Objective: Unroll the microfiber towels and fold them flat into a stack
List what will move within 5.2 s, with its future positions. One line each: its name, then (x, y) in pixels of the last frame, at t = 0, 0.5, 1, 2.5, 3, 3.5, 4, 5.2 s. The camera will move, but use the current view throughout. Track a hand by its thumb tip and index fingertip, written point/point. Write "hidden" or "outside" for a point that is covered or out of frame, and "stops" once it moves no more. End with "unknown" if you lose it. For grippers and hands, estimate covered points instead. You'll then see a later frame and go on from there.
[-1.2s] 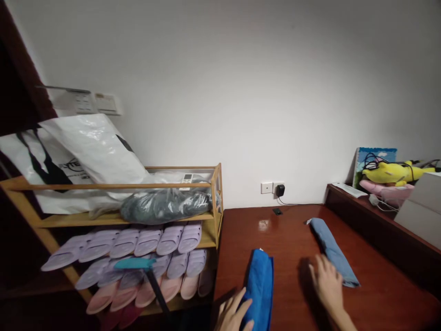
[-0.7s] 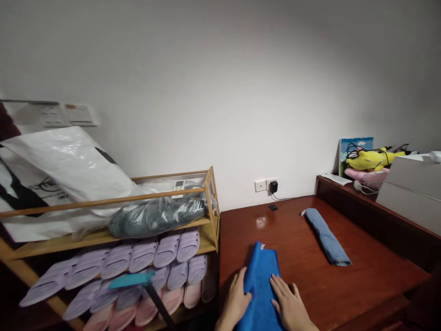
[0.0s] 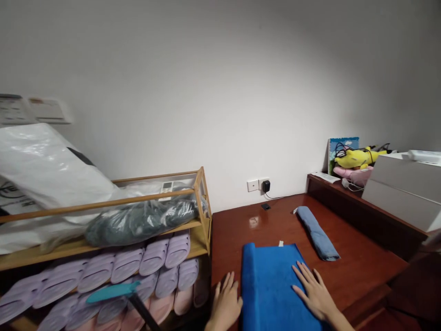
bright blue microfiber towel: (274, 290) (298, 274) (294, 278) (288, 282) (287, 276) (286, 277) (287, 279) (289, 281)
left hand: (237, 301)/(239, 278) (311, 298)/(301, 271) (256, 284)/(261, 267) (225, 288)/(225, 271) (238, 274)/(239, 257) (232, 263)/(230, 251) (231, 260)/(227, 247) (230, 327)/(234, 297)
right hand: (297, 288)/(294, 267) (307, 261)/(311, 247) (314, 252)/(314, 239) (328, 259)/(328, 246) (331, 241)/(333, 235) (322, 246)/(323, 236) (328, 244)/(332, 236) (367, 281)/(367, 261)

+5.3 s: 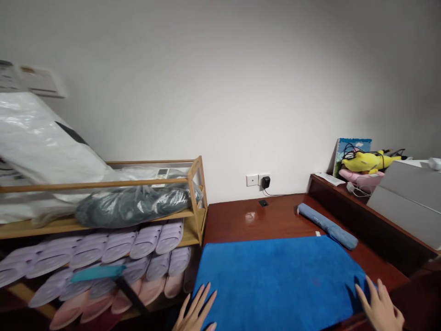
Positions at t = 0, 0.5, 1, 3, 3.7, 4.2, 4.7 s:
bright blue microfiber towel: (278, 283) (282, 277) (276, 264) (282, 271) (277, 269) (259, 253) (240, 261)
left hand: (211, 324)/(218, 294) (225, 258)/(223, 243) (221, 258)/(220, 243) (242, 239)/(244, 238) (274, 232)/(271, 229) (233, 196)/(232, 198) (194, 198)/(196, 195)
right hand: (360, 295)/(365, 275) (326, 246)/(328, 240) (318, 233)/(323, 229) unknown

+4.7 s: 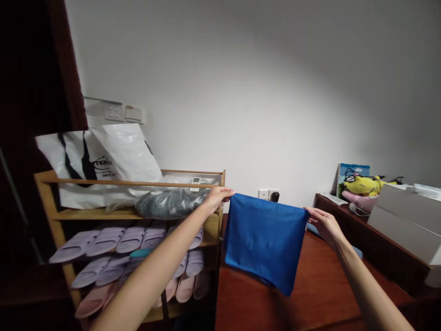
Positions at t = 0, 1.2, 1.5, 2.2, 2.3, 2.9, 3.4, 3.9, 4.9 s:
bright blue microfiber towel: (264, 241) (259, 236) (256, 245) (259, 277) (259, 277) (258, 266) (260, 273) (262, 267) (259, 254)
left hand: (237, 193)/(234, 194) (230, 205)/(228, 208) (213, 227)/(211, 232) (240, 241)/(236, 242) (238, 244)/(235, 243) (251, 259)/(250, 246) (255, 279)/(254, 259) (258, 301)/(257, 275) (258, 278)/(255, 262)
right hand: (308, 211)/(303, 209) (316, 219)/(319, 217) (333, 238)/(337, 236) (285, 239)/(287, 243) (284, 242)/(285, 246) (265, 257)/(266, 247) (267, 276)/(269, 259) (271, 293)/(275, 273) (266, 277)/(273, 264)

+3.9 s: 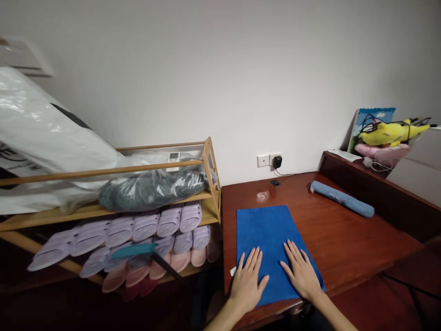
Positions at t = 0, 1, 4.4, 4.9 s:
bright blue microfiber towel: (270, 251) (265, 231) (247, 205) (247, 205)
dark royal blue microfiber towel: hidden hidden (320, 269) (261, 274)
left hand: (268, 278)/(265, 252) (267, 252)/(261, 235) (311, 280)/(297, 250) (261, 255)/(256, 235)
right hand: (282, 264)/(283, 243) (274, 249)/(281, 234) (309, 241)/(304, 235) (270, 253)/(265, 247)

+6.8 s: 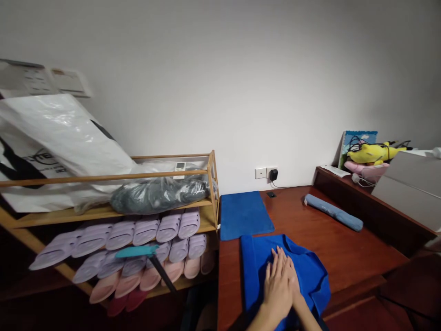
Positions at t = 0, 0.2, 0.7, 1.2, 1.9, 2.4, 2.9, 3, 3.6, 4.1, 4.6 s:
dark royal blue microfiber towel: (283, 274) (281, 275) (282, 273) (282, 269) (282, 271) (284, 265) (283, 256) (283, 249) (280, 246) (284, 259) (288, 263)
left hand: (290, 280)/(289, 258) (268, 287)/(266, 265) (221, 306)/(226, 285) (240, 273)/(241, 257) (219, 257)/(217, 249) (218, 249)/(217, 251) unknown

